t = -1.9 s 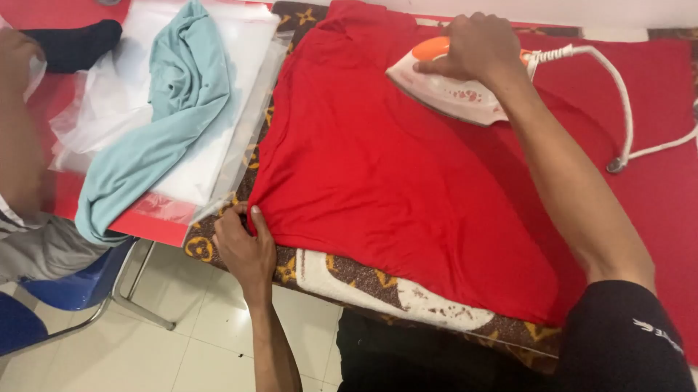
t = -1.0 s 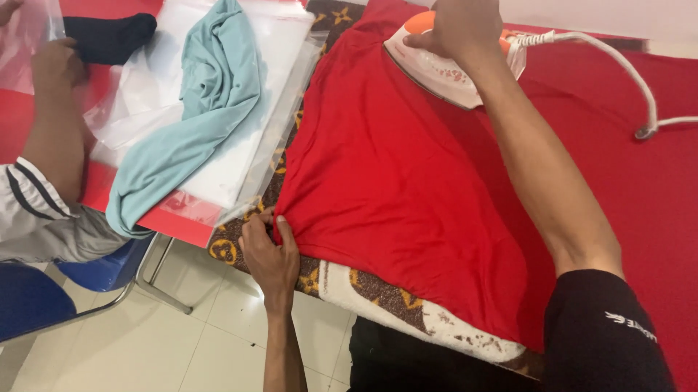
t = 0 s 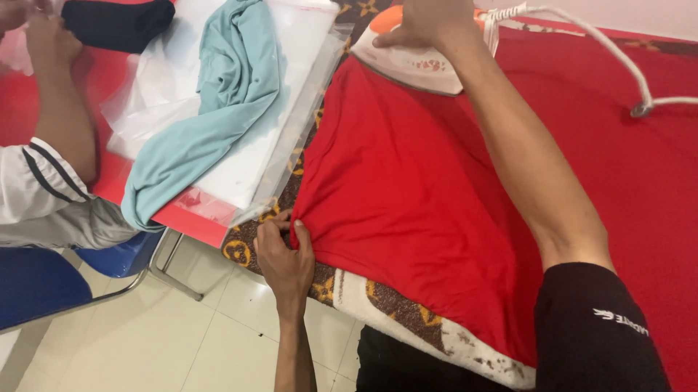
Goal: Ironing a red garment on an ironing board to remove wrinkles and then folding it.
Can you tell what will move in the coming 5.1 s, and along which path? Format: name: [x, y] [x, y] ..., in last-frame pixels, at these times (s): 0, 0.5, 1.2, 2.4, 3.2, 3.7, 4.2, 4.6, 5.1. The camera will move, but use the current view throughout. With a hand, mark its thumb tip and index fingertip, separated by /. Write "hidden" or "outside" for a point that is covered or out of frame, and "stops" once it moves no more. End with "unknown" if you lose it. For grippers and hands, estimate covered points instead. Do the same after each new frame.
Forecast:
white and orange iron: [420, 54] [421, 63] [429, 57] [408, 63] [413, 94] [419, 89] [404, 94] [398, 109] [468, 155]
left hand: [295, 223]/[291, 231] [301, 221]/[294, 215] [333, 76]/[330, 80] [318, 78]/[325, 78] [318, 66]/[318, 78] [314, 88]/[303, 77] [320, 93]/[309, 88] stops
right hand: [375, 44]/[420, 30] [380, 60]/[424, 41] [378, 35]/[432, 30] [358, 43]/[395, 29] [367, 83]/[417, 67] [369, 76]/[422, 58] [355, 80]/[402, 60] [360, 114]/[406, 85] [431, 164]/[447, 138]

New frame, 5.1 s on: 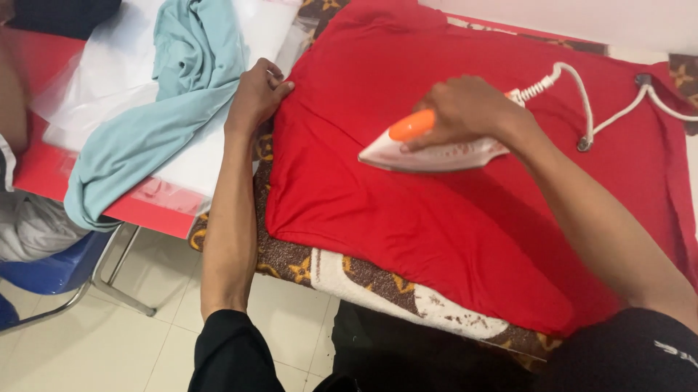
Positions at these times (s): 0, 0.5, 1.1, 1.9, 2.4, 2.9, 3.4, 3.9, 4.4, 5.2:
white and orange iron: [436, 142] [498, 153] [539, 134] [542, 150] [531, 259] [525, 294] [519, 288] [510, 271] [446, 240] [375, 218]
red T-shirt: [474, 172] [476, 169] [485, 171] [490, 185] [493, 182] [500, 191] [492, 179] [491, 184] [493, 189] [499, 182]
left hand: [290, 84]/[280, 78] [290, 82]/[281, 79] [351, 120]/[350, 96] [441, 316]/[457, 314] [345, 255]/[344, 250] [338, 272]/[336, 261] [287, 222]/[276, 205] [262, 214]/[265, 209] [268, 224]/[260, 208] [264, 179]/[258, 175]
right hand: [403, 150]/[415, 126] [456, 140]/[520, 135] [497, 118]/[557, 117] [494, 129]/[550, 132] [492, 265]/[508, 242] [488, 311]/[487, 270] [476, 287]/[500, 256] [466, 239]/[514, 229] [401, 230]/[429, 210] [339, 242]/[352, 212]

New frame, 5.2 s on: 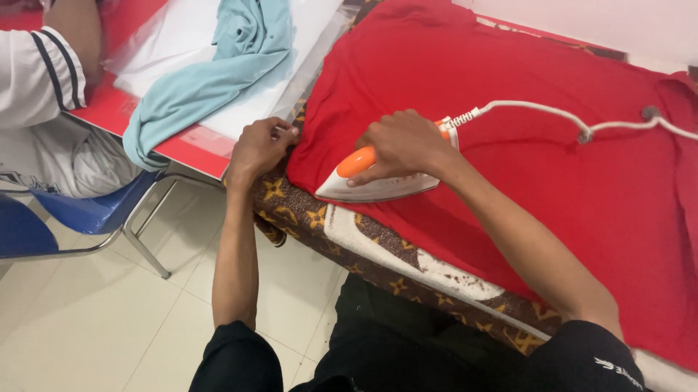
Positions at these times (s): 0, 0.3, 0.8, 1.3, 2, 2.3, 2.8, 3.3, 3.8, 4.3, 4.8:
white and orange iron: [388, 170] [383, 171] [415, 178] [442, 135] [394, 79] [390, 60] [396, 61] [387, 107] [378, 112] [371, 114] [364, 121]
red T-shirt: [507, 163] [503, 155] [493, 153] [489, 153] [481, 154] [479, 154] [471, 142] [479, 149] [480, 151] [480, 149] [471, 147]
left hand: [295, 131]/[290, 130] [310, 115]/[299, 111] [313, 94]/[307, 100] [303, 95]/[303, 104] [304, 99]/[303, 107] [305, 102]/[302, 109] [307, 97]/[302, 105] [312, 92]/[297, 99] [305, 165]/[291, 166] [289, 169]/[286, 172] [286, 167]/[285, 170]
right hand: [354, 185]/[368, 165] [344, 181]/[362, 162] [380, 188]/[420, 174] [405, 106]/[456, 112] [356, 76]/[397, 61] [359, 58]/[397, 37] [362, 40]/[404, 39] [347, 95]/[382, 85] [339, 106]/[379, 91] [331, 109]/[367, 97] [324, 120]/[358, 105]

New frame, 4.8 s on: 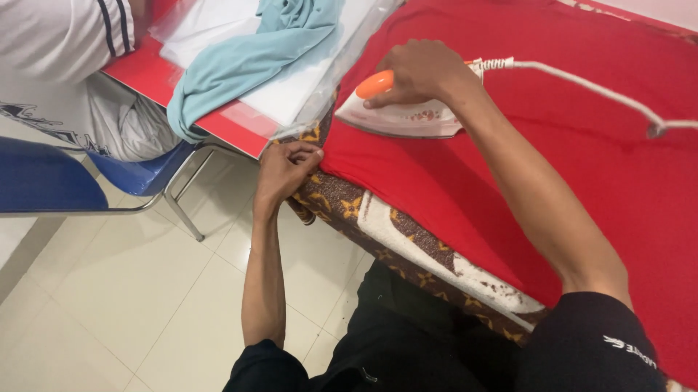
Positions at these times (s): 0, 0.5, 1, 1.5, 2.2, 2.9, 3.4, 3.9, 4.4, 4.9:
white and orange iron: [408, 109] [402, 121] [401, 149] [416, 170] [486, 230] [550, 236] [580, 251] [658, 208] [645, 292] outside
red T-shirt: [523, 147] [522, 148] [524, 146] [526, 148] [540, 162] [542, 158] [545, 155] [526, 146] [524, 152] [534, 160]
right hand: [365, 106]/[403, 91] [364, 129]/[407, 97] [365, 154]/[382, 137] [377, 169]/[395, 156] [454, 252]/[470, 231] [515, 223]/[544, 218] [540, 232]/[608, 245] [613, 185]/outside [608, 285]/[633, 261] outside

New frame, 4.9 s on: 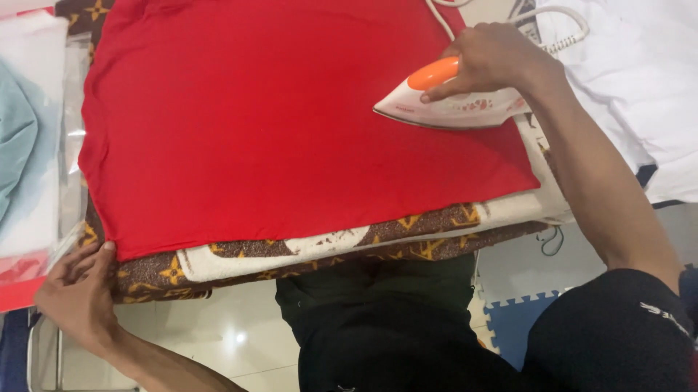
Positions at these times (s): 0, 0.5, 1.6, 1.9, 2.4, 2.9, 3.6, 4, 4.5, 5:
white and orange iron: [458, 98] [499, 190] [480, 60] [457, 38] outside outside outside outside outside outside
right hand: [423, 102]/[475, 78] [471, 209]/[469, 175] [444, 16]/[491, 25] [415, 19]/[472, 9] outside outside outside outside outside outside

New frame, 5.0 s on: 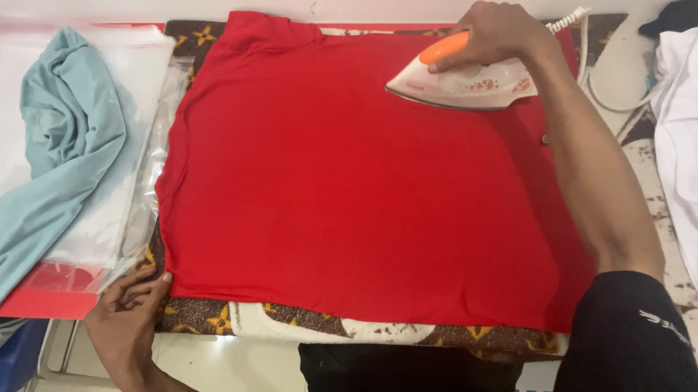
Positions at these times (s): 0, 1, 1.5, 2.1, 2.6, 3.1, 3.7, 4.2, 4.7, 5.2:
white and orange iron: [467, 76] [317, 81] [263, 73] [250, 96] [333, 65] [463, 60] [565, 62] [576, 109] [567, 120] [545, 106]
right hand: [429, 69]/[457, 64] [280, 84]/[318, 56] [214, 56]/[243, 46] [212, 108]/[241, 70] [287, 48]/[326, 42] [428, 30]/[469, 23] [534, 26]/[588, 8] [547, 103]/[564, 97] [527, 104]/[556, 74] [509, 97]/[529, 84]

